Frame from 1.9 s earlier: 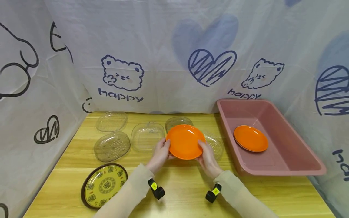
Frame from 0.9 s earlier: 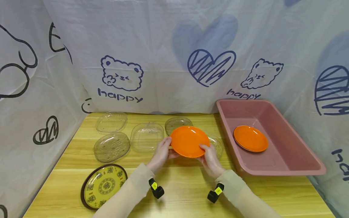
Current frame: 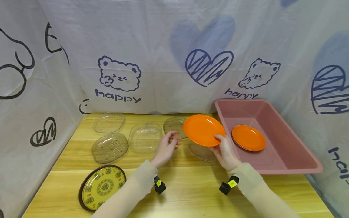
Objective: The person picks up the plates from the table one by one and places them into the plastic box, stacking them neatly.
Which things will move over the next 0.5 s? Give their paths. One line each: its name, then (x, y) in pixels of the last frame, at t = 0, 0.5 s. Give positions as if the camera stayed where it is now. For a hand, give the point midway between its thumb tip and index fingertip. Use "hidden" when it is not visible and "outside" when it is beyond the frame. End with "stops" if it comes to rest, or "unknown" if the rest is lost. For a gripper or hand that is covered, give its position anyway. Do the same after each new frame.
orange round plate: (204, 131) (225, 120)
left hand: (177, 134) (190, 134)
right hand: (211, 130) (230, 120)

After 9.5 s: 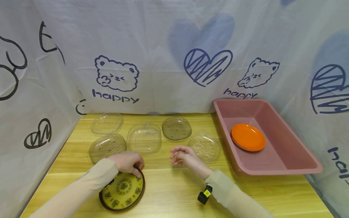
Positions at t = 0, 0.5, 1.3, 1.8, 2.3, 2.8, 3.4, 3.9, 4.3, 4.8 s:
yellow patterned plate with brown rim: (123, 188) (143, 182) (147, 183) (156, 178) (162, 169) (170, 155) (176, 146) (181, 145) (184, 145) (187, 145)
left hand: (140, 171) (150, 163) (151, 163) (154, 158) (155, 152) (158, 141) (163, 138) (168, 137) (171, 138) (171, 137)
right hand: (172, 151) (176, 152) (173, 153) (177, 151) (183, 150) (186, 144) (189, 139) (190, 139) (191, 141) (194, 141)

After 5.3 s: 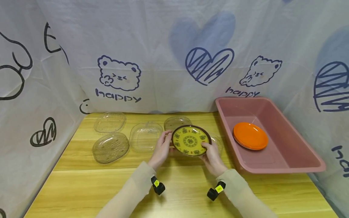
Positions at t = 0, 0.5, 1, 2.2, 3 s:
yellow patterned plate with brown rim: (191, 140) (198, 134) (213, 127) (248, 117) (255, 120)
left hand: (171, 131) (174, 129) (185, 130) (223, 137) (236, 145)
right hand: (199, 138) (206, 132) (220, 126) (251, 116) (259, 119)

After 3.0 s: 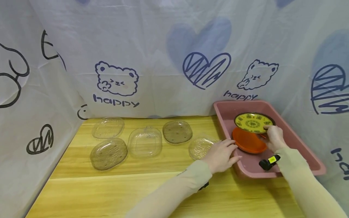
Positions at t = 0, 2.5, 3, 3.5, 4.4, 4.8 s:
yellow patterned plate with brown rim: (254, 123) hidden hidden (248, 138) stops
left hand: (235, 148) (235, 150) (234, 149) (233, 149) (177, 133) (150, 124)

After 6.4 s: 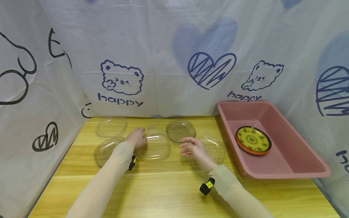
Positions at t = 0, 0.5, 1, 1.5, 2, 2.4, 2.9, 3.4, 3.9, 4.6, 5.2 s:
clear square plate with gold rim: (153, 145) (157, 149) (162, 156) (166, 158) (170, 162) (173, 157) (179, 148) (185, 141) (189, 143) (192, 142) (200, 137)
left hand: (146, 132) (152, 137) (153, 142) (156, 145) (161, 144) (164, 140) (167, 131) (171, 124) (176, 125) stops
right hand: (181, 141) (183, 142) (182, 143) (184, 143) (188, 142) (194, 141) (196, 134) (197, 131) (196, 137) (199, 138) (207, 134)

